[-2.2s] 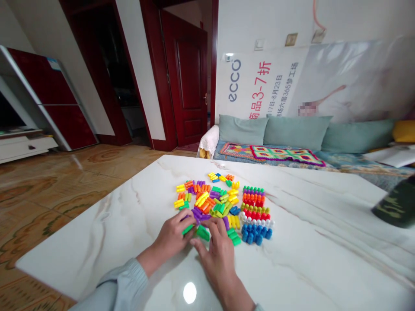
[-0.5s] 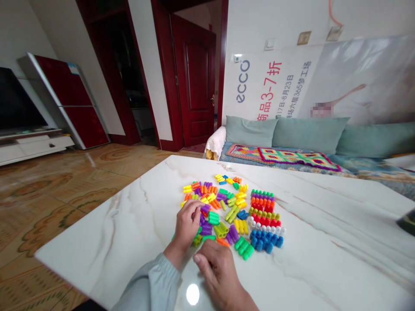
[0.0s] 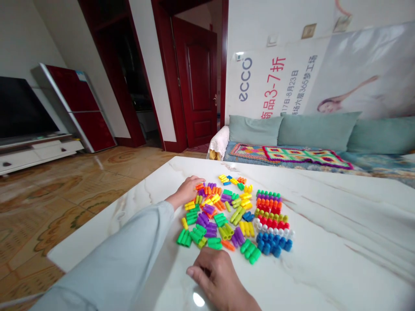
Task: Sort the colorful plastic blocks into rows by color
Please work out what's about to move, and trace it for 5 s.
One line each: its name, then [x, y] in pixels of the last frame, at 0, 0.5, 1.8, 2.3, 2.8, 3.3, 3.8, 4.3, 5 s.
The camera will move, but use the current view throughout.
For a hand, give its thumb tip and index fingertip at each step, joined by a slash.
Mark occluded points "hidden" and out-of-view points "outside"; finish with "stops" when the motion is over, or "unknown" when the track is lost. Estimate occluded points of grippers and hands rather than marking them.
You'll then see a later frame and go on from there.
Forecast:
orange peg block: hidden hidden hidden hidden hidden [208, 191] [207, 193] [211, 199] [205, 199]
small yellow peg block: hidden hidden hidden hidden hidden [204, 201] [202, 203] [202, 203] [201, 214]
left hand: [196, 191]/[205, 182] [199, 196]/[208, 189] [212, 203]/[215, 190] [209, 220]/[218, 209] [214, 220]/[224, 211] [208, 196]/[210, 190] [198, 194]/[204, 188] [210, 205]/[207, 191] [209, 203]/[205, 200]

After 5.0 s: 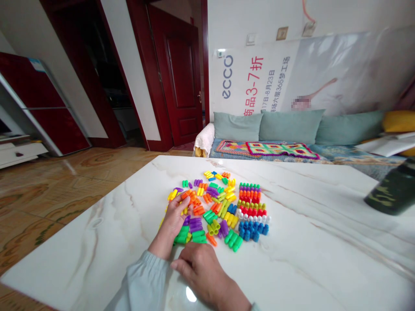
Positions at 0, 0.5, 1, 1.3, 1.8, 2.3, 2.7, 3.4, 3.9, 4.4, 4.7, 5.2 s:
small yellow peg block: [184, 211] hidden hidden hidden hidden hidden [186, 212] [194, 209] [188, 207] stops
left hand: [192, 199]/[189, 196] [191, 196]/[190, 202] [190, 196]/[189, 205] [190, 196]/[189, 203] [191, 196]/[190, 202] [190, 197]/[190, 202] [190, 197]/[189, 203] [193, 202]/[194, 190] [199, 231]/[208, 227] [220, 268]/[222, 271] [216, 262]/[219, 264] [216, 256]/[226, 240]
right hand: [170, 266]/[181, 274] [170, 266]/[182, 274] [171, 265]/[182, 274] [170, 266]/[182, 273] [169, 265]/[182, 273] [170, 265]/[182, 273] [169, 267]/[181, 274] [170, 267]/[183, 275] [227, 229]/[215, 240] [277, 226]/[253, 217] [264, 228]/[243, 221] [303, 240]/[272, 229]

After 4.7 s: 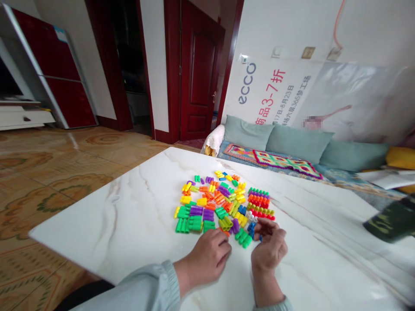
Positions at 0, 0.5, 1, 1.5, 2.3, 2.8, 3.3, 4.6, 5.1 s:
single orange peg block: [221, 233] [221, 233] [221, 233] [221, 233] [221, 233] [216, 256] [219, 258] [217, 235] [217, 235]
purple three-peg block: [234, 226] [234, 226] [234, 226] [234, 226] [217, 231] [212, 230] [213, 230] [219, 223] [219, 223]
left hand: [228, 254]/[230, 257] [228, 249]/[238, 236] [213, 205]/[212, 196] [203, 202]/[202, 197] [192, 271]/[204, 256] [206, 271]/[218, 268] [208, 267]/[214, 265] [194, 207]/[199, 193] [192, 215]/[202, 207]
right hand: [282, 230]/[259, 222] [315, 246]/[285, 234] [309, 241]/[280, 232] [244, 229]/[239, 223] [224, 243]/[216, 239] [221, 244]/[214, 229] [220, 241]/[212, 234] [227, 238]/[221, 233] [225, 240]/[220, 238]

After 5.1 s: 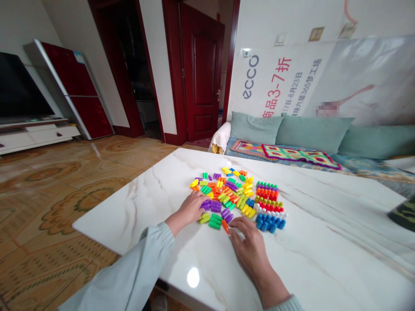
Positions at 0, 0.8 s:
right hand: [233, 230]/[228, 228] [227, 236]/[223, 239]

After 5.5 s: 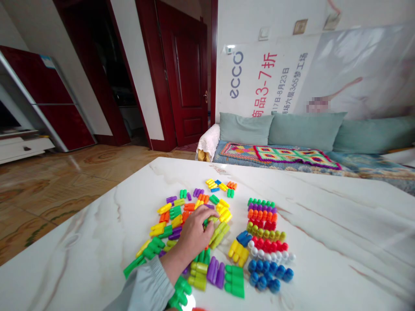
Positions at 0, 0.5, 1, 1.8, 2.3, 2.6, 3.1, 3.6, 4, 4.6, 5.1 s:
olive green peg block: [213, 222] [207, 212] [205, 205] [209, 225] [209, 217] [205, 218] [209, 222] hidden hidden hidden hidden
left hand: [210, 222]/[219, 218] [204, 211]/[207, 209] [199, 207]/[203, 205] [191, 206]/[194, 202] [198, 208]/[206, 205] [210, 215]/[211, 213] [211, 216]/[212, 216] [198, 203]/[200, 204] [199, 203]/[202, 203] [202, 209]/[203, 207] [205, 216]/[212, 213]

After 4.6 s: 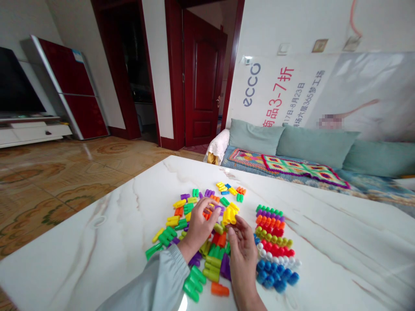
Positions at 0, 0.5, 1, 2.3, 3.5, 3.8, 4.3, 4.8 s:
green two-peg block: [233, 246] [233, 246] [233, 246] [233, 246] [207, 240] [209, 249] [195, 276] [199, 270]
small purple peg block: [239, 238] [239, 238] [239, 238] [239, 238] [195, 225] [196, 230] [194, 223] hidden
left hand: [219, 209]/[219, 206] [218, 216]/[225, 214] [223, 215]/[222, 219] [224, 235]/[229, 231] [203, 229]/[199, 225] [206, 235]/[200, 231] [202, 231]/[196, 221] [200, 240]/[201, 229]
right hand: [231, 230]/[236, 218] [226, 232]/[222, 224] [199, 266]/[209, 285] outside/[178, 304] [199, 253]/[209, 240] [203, 252]/[204, 245] [191, 283]/[191, 276] [196, 278]/[191, 268]

